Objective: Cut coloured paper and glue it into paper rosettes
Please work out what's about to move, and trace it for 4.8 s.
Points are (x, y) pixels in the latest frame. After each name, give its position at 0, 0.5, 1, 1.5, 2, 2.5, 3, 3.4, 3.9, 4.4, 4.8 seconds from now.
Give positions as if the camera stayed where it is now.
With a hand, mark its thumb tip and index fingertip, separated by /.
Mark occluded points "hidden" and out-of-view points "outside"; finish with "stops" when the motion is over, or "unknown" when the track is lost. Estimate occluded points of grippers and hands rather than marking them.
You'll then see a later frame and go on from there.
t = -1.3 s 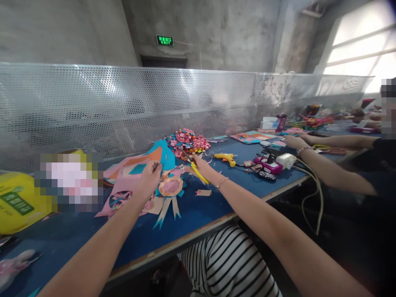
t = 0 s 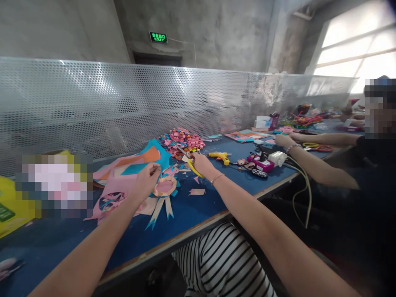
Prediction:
yellow and red handled scissors: (192, 164) (197, 186) stops
yellow glue gun: (220, 157) (220, 157) (217, 156) (206, 144) (203, 149) (194, 149) (194, 149) (193, 150) (207, 159) (212, 161) (212, 161)
small blue paper strip: (153, 171) (157, 178) (165, 179) (168, 175) (169, 171) (173, 168) (173, 167) (173, 168) (168, 167) (172, 166) (174, 166)
left hand: (160, 169)/(160, 171) (162, 169)/(158, 166) (168, 173)/(168, 171) (172, 173)/(167, 175) (171, 174)/(166, 175) (173, 174)/(167, 176) (173, 173)/(166, 177) (172, 173)/(166, 176) (172, 174)/(162, 171) (175, 174)/(164, 171) (176, 174)/(169, 173)
right hand: (187, 165)/(190, 160) (193, 160)/(197, 165) (221, 161)/(222, 160) (212, 152)/(211, 146) (205, 154)/(208, 150) (197, 155)/(198, 148) (199, 155)/(198, 146) (198, 156)/(197, 148) (205, 160)/(211, 152) (172, 168)/(175, 166) (172, 166)/(178, 166)

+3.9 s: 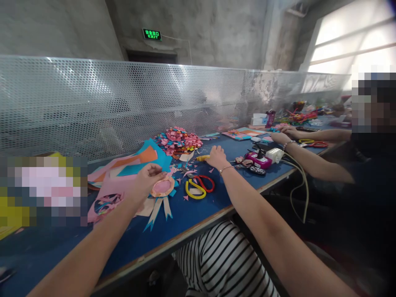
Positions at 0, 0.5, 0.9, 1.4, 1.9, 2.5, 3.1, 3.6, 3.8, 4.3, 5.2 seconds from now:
yellow glue gun: (205, 158) (210, 159) (210, 159) (210, 159) (210, 159) (210, 159) (210, 159) (206, 159) (201, 149) (192, 146) (202, 155)
left hand: (170, 173)/(160, 171) (173, 173)/(162, 171) (174, 174)/(166, 173) (173, 173)/(168, 176) (173, 173)/(169, 175) (173, 173)/(168, 176) (171, 172)/(167, 175) (167, 170)/(165, 174) (166, 170)/(164, 174) (169, 171)/(166, 176) (166, 170)/(164, 173)
right hand: (203, 159)/(209, 150) (169, 167)/(173, 165) (170, 165)/(176, 165) (171, 164)/(177, 164) (173, 160)/(178, 160) (173, 161)/(176, 159) (175, 158)/(178, 157) (206, 163)/(209, 160) (203, 155)/(207, 149) (196, 153)/(198, 145) (205, 160)/(209, 151)

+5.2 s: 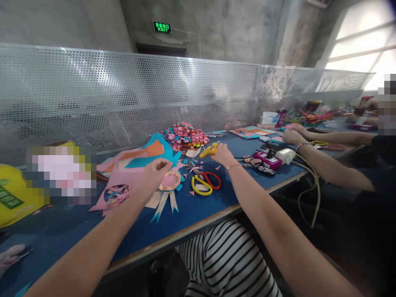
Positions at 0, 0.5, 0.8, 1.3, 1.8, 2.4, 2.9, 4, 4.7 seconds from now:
yellow glue gun: (209, 151) (217, 155) (217, 155) (201, 139) (197, 142) (198, 143) (221, 153) stops
small blue paper strip: (176, 158) (176, 158) (177, 159) (178, 162) (179, 162) (178, 162) (174, 157) (187, 152) (191, 148)
left hand: (173, 164)/(170, 167) (175, 164)/(172, 167) (175, 165)/(172, 169) (176, 167)/(173, 170) (177, 167)/(173, 170) (176, 166)/(173, 170) (174, 164)/(172, 166) (172, 178)/(164, 180) (166, 166)/(162, 164)
right hand: (211, 157)/(216, 148) (209, 158)/(212, 151) (218, 159)/(225, 155) (204, 147)/(207, 139) (203, 148)/(204, 141) (203, 150)/(205, 142) (205, 153)/(207, 153) (187, 158)/(192, 156) (192, 154)/(196, 152)

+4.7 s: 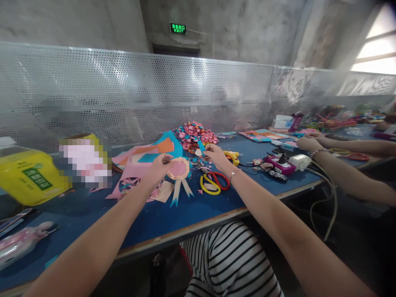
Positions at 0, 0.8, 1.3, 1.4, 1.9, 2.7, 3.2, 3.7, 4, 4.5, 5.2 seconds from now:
pink, beige and blue paper rosette: (178, 169) (177, 172) (182, 172) (187, 171) (195, 172) (190, 168) (189, 168) (189, 168) (189, 169) (189, 168) (184, 164)
small blue paper strip: (201, 146) (202, 146) (205, 148) (205, 147) (203, 151) (197, 153) (196, 155) (196, 155) (196, 154) (196, 155) hidden
left hand: (176, 162)/(172, 160) (177, 165)/(172, 164) (181, 171)/(177, 167) (183, 174)/(182, 165) (189, 172)/(185, 155) (188, 166)/(180, 157) (186, 166)/(179, 159) (186, 165)/(179, 159) (187, 165)/(179, 159) (188, 164)/(179, 160) (175, 162)/(175, 163)
right hand: (202, 153)/(206, 151) (203, 152)/(207, 150) (205, 154)/(209, 152) (205, 154)/(209, 151) (206, 152)/(210, 149) (196, 157)/(198, 153) (195, 159)/(195, 154) (199, 156)/(196, 152) (200, 156)/(198, 152) (199, 160)/(197, 152) (194, 165)/(196, 160)

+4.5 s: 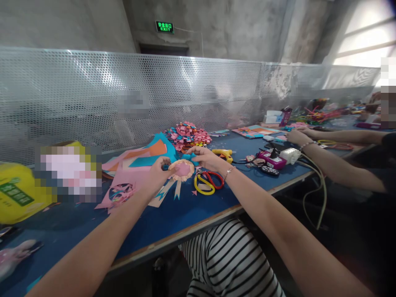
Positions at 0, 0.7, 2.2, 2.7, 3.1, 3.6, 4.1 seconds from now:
pink, beige and blue paper rosette: (182, 170) (176, 167) (175, 166) (177, 162) (181, 165) (182, 166) (174, 163)
left hand: (180, 166)/(171, 163) (167, 166)/(167, 166) (165, 165)/(168, 168) (172, 162)/(165, 164) (176, 164)/(168, 166) (178, 164)/(169, 168) (165, 162)/(167, 166)
right hand: (192, 161)/(189, 154) (186, 167)/(188, 162) (187, 169)/(179, 164) (189, 151)/(186, 147) (193, 145)/(189, 143) (193, 147)/(193, 146) (190, 164)/(184, 158)

